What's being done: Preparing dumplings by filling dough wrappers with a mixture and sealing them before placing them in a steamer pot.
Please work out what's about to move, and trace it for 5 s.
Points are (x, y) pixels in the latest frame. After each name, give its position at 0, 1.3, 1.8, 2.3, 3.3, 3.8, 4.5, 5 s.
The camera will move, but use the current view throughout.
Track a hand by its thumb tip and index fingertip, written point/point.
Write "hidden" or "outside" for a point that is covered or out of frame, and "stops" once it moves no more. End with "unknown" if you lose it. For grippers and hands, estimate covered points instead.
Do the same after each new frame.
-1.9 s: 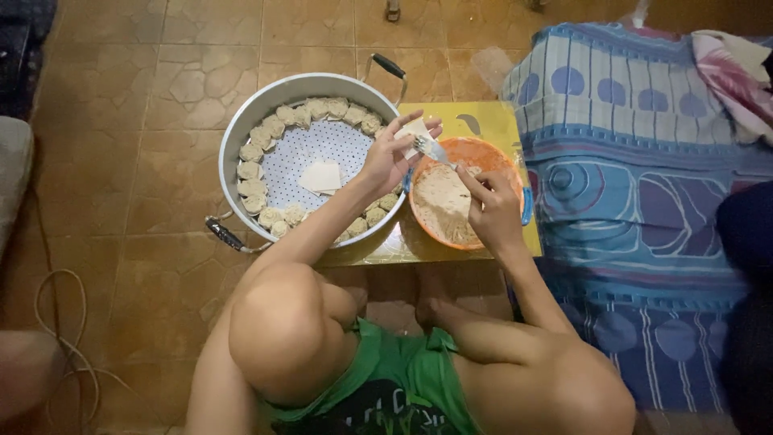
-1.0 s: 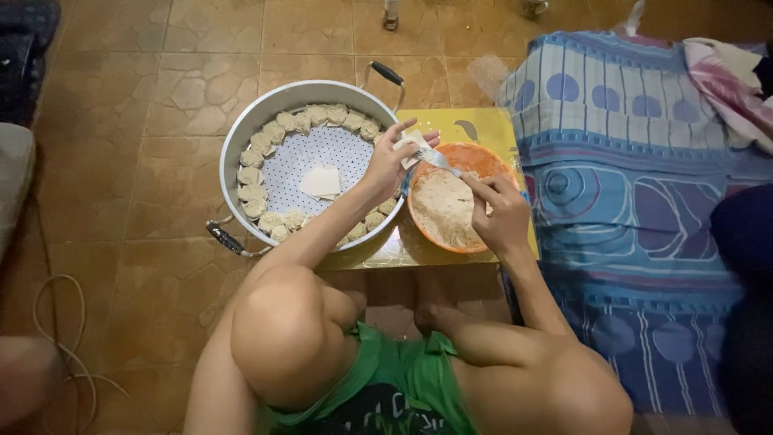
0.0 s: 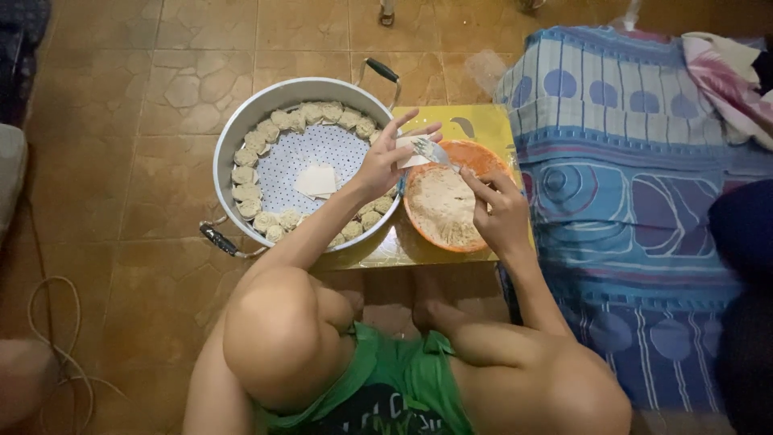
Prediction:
left hand: (413, 147)/(414, 106) (407, 140)/(400, 95) (405, 140)/(406, 104) (404, 137)/(402, 103) (411, 144)/(405, 106) (412, 144)/(407, 104) (404, 135)/(414, 114) (403, 134)/(404, 101)
right hand: (480, 187)/(460, 169) (475, 190)/(452, 170) (478, 189)/(453, 169) (481, 186)/(462, 169) (481, 182)/(465, 165) (494, 182)/(473, 165) (484, 184)/(462, 168) (465, 187)/(444, 171)

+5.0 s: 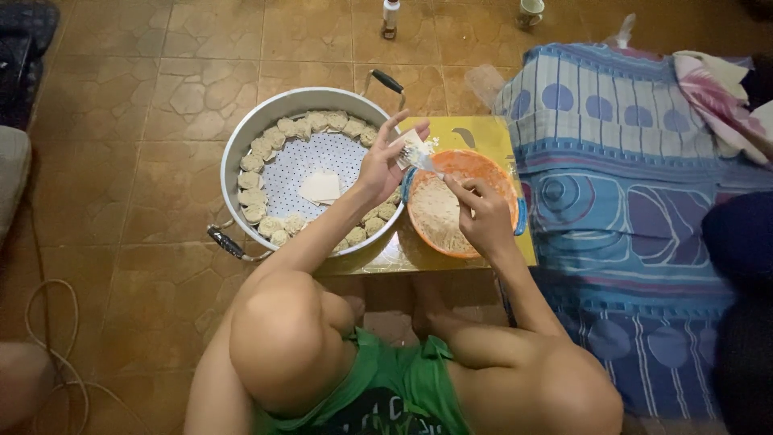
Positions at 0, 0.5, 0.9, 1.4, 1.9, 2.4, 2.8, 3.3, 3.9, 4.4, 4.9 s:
metal fork: (438, 174) (439, 175) (494, 175) (474, 193) (464, 194) (461, 192) (462, 180) (436, 166) (433, 170) (443, 164) (442, 164)
square dumpling wrapper: (409, 147) (411, 147) (404, 148) (412, 164) (414, 164) (414, 165) (408, 159) (406, 145) (399, 142) stops
left hand: (403, 141)/(405, 110) (403, 142)/(406, 118) (396, 140)/(405, 122) (405, 155)/(420, 147) (406, 155)/(421, 145) (406, 155)/(420, 142) (402, 147)/(415, 135) (393, 136)/(403, 118) (400, 144)/(397, 118) (398, 139)/(391, 108) (399, 139)/(392, 103)
right hand: (463, 193)/(443, 177) (467, 194)/(444, 178) (501, 179)/(494, 169) (488, 197)/(489, 198) (480, 193)/(485, 195) (473, 191)/(473, 193) (475, 188)/(478, 185) (454, 186)/(443, 171) (453, 191)/(436, 175) (464, 182)/(450, 165) (467, 183)/(450, 167)

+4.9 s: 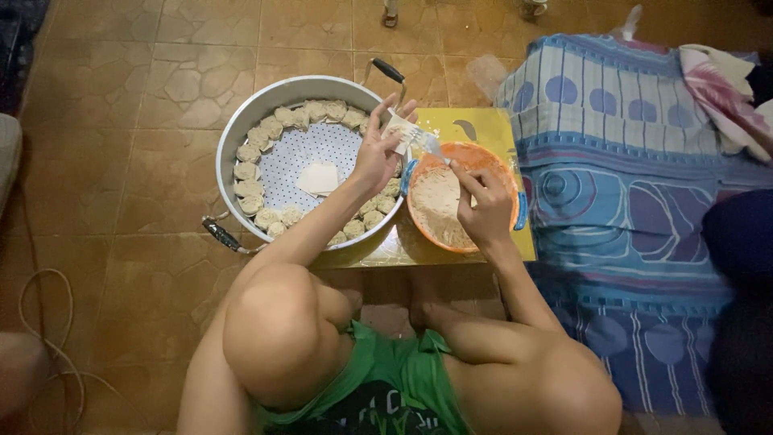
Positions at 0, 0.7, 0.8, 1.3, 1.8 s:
left hand: (399, 132)/(393, 94) (399, 132)/(398, 97) (399, 136)/(403, 104) (400, 137)/(398, 114) (400, 135)/(401, 114)

